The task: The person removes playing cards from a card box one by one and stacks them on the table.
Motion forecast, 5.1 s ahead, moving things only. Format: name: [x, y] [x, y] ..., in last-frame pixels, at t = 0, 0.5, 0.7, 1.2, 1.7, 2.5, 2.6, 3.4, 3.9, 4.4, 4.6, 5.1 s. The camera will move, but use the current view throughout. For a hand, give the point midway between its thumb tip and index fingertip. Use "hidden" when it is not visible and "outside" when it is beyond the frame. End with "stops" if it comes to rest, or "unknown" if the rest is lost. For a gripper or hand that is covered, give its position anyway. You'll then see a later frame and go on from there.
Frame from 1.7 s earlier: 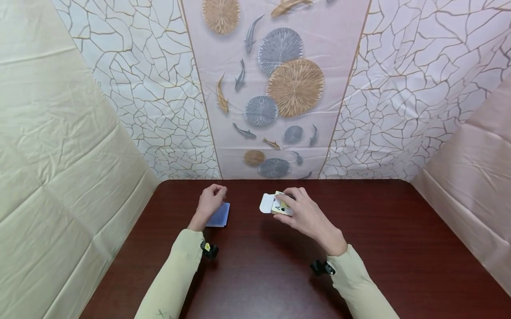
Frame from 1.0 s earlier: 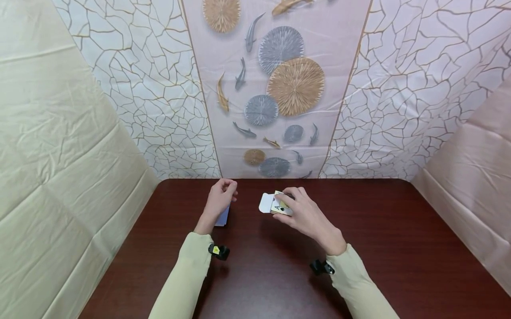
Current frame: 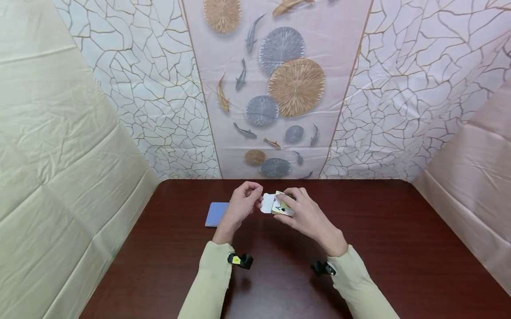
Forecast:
left hand: [267, 188] [273, 193] [276, 197] [278, 203] [277, 205] [279, 208] [278, 209] [277, 210] [276, 208] stops

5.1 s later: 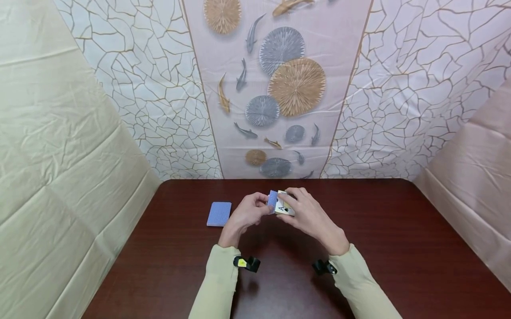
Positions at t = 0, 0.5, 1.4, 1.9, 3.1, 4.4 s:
blue-backed playing card: [273, 200] [272, 198] [269, 194] [267, 191] [247, 188] [225, 197]
left hand: [277, 204] [272, 204] [265, 194] [261, 189] [241, 177] [226, 182]

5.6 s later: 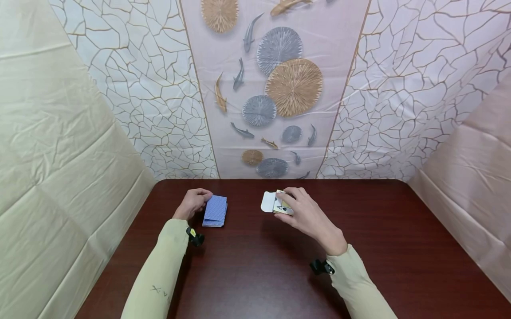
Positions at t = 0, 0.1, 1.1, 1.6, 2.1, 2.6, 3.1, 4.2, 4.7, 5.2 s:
left hand: [217, 194] [216, 195] [217, 200] [216, 201] [216, 201] [216, 198] [220, 194] [238, 190] [248, 189] [261, 194]

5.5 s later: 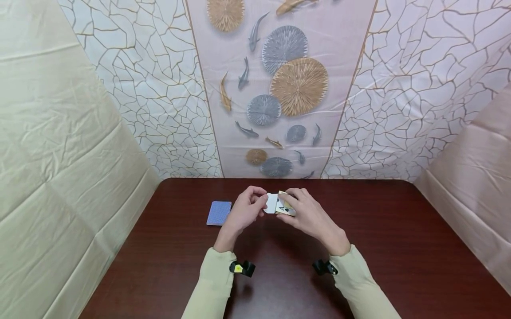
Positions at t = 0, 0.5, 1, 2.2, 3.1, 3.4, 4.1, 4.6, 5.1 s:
left hand: [272, 195] [277, 198] [280, 202] [279, 203] [279, 203] [277, 202] [276, 201] [270, 198] [265, 196]

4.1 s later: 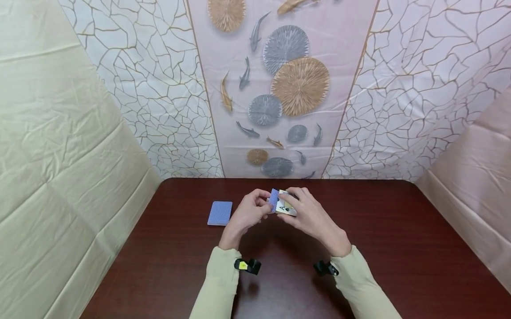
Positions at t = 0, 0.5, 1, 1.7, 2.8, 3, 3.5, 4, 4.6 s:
blue-backed playing card: [273, 199] [271, 198] [269, 197] [266, 195] [255, 196] [251, 198] [244, 200] [234, 203] [223, 206]
left hand: [277, 201] [271, 198] [266, 196] [260, 193] [248, 184] [247, 184] [241, 184] [233, 188] [224, 191]

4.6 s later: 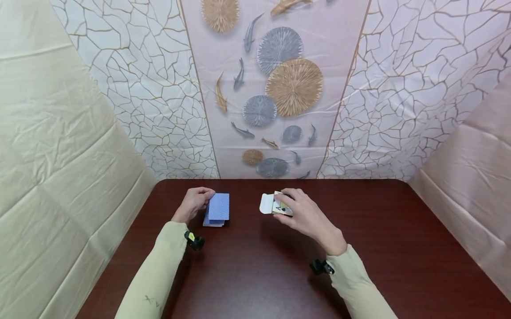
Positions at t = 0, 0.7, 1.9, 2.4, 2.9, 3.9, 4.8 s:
left hand: [219, 192] [219, 195] [218, 200] [216, 196] [219, 184] [237, 173] [255, 186]

